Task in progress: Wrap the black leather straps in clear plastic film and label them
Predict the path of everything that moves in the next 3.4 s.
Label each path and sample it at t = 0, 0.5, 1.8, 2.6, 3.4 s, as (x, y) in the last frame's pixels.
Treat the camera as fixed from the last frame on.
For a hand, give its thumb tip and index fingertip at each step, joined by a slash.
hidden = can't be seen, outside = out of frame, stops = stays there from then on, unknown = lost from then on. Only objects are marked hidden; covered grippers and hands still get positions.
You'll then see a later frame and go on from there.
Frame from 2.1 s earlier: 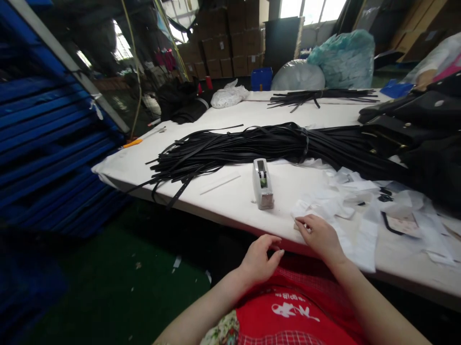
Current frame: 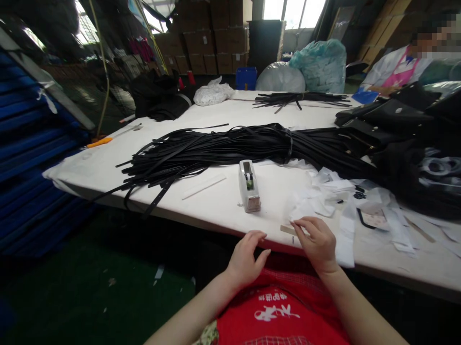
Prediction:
clear plastic sleeve: (297, 222) (280, 234) (210, 277) (230, 285) (235, 272)
left hand: (268, 253)/(269, 238) (269, 237)/(273, 238) (145, 308)/(139, 321) (214, 265)/(209, 247) (195, 306)/(196, 300)
right hand: (296, 225)/(293, 224) (288, 254)/(283, 251) (285, 237)/(291, 239) (284, 246)/(278, 238) (272, 242)/(267, 241)

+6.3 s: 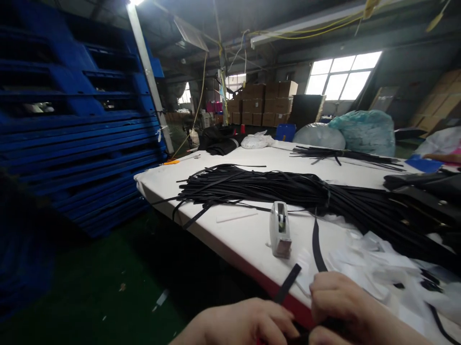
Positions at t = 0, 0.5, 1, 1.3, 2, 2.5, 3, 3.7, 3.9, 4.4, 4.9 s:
clear plastic sleeve: hidden (272, 324) (273, 323) (269, 300) (263, 294) (270, 301) (274, 293) (283, 297) (277, 300) (267, 303) (270, 312)
black leather strap: (317, 254) (304, 280) (332, 273) (344, 284) (334, 287) (326, 285) (309, 281) (307, 271) (311, 272) (296, 274) (303, 278)
right hand: (314, 329)/(330, 336) (300, 327)/(286, 327) (319, 265)/(302, 265) (310, 275)/(302, 281) (309, 280)/(301, 289) (280, 291)/(272, 288) (306, 266)/(290, 256) (305, 265)/(286, 255) (305, 272)/(291, 255) (279, 279)/(256, 273) (302, 257)/(285, 253)

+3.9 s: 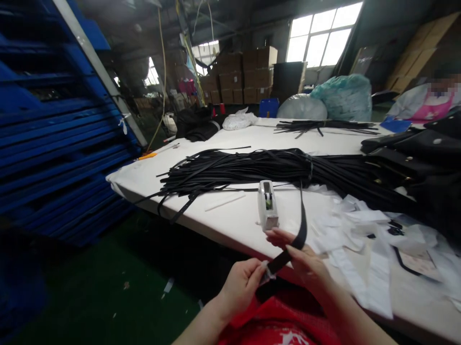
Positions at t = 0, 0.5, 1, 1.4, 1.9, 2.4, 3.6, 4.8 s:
clear plastic sleeve: (266, 275) (257, 279) (261, 286) (269, 271) (275, 270) (291, 238) (210, 272) (184, 258)
black leather strap: (295, 244) (282, 248) (290, 250) (289, 251) (292, 253) (331, 202) (211, 268) (184, 258)
left hand: (267, 266)/(266, 285) (258, 266)/(258, 286) (263, 278)/(257, 296) (270, 264)/(265, 283) (277, 261)/(274, 277) (311, 209)/(302, 231) (241, 174)/(247, 188) (176, 243)/(192, 254)
right hand: (290, 246)/(276, 233) (265, 258)/(244, 255) (287, 232)/(272, 230) (282, 242)/(263, 244) (301, 232)/(283, 227) (350, 175)/(313, 172) (240, 163)/(224, 158) (195, 244)/(189, 245)

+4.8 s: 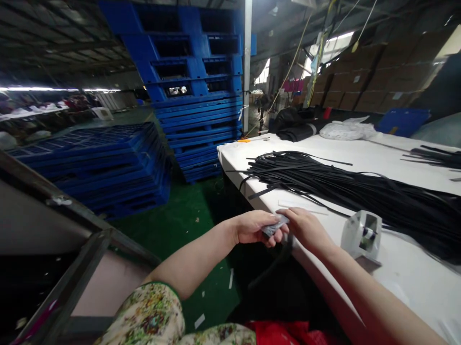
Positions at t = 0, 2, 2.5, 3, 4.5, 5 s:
clear plastic sleeve: (274, 227) (304, 219) (419, 314) (405, 244) (328, 216) (338, 234)
black leather strap: (274, 227) (304, 219) (419, 314) (405, 244) (328, 216) (338, 234)
left hand: (283, 212)/(288, 229) (325, 240)/(325, 232) (421, 287)/(410, 343) (407, 205)/(433, 262) (317, 191)/(340, 216) (347, 242)/(337, 234)

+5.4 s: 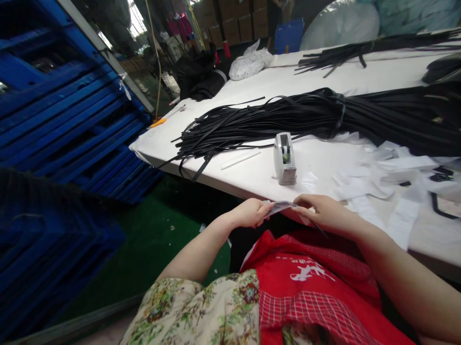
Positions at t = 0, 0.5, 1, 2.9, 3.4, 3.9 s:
clear plastic sleeve: (279, 207) (272, 207) (296, 240) hidden hidden (308, 225)
black leather strap: (279, 207) (272, 207) (296, 240) hidden hidden (308, 225)
left hand: (277, 203)/(268, 223) (263, 186)/(277, 206) (298, 225)/(299, 217) unknown
right hand: (292, 211)/(294, 213) (279, 209)/(271, 221) (297, 236)/(292, 237) unknown

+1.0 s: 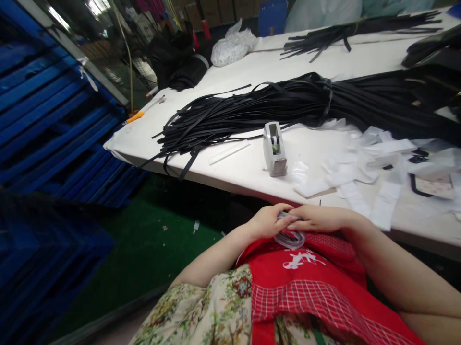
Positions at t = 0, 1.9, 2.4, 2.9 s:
clear plastic sleeve: (290, 232) hidden hidden (301, 215)
black leather strap: (290, 232) hidden hidden (301, 215)

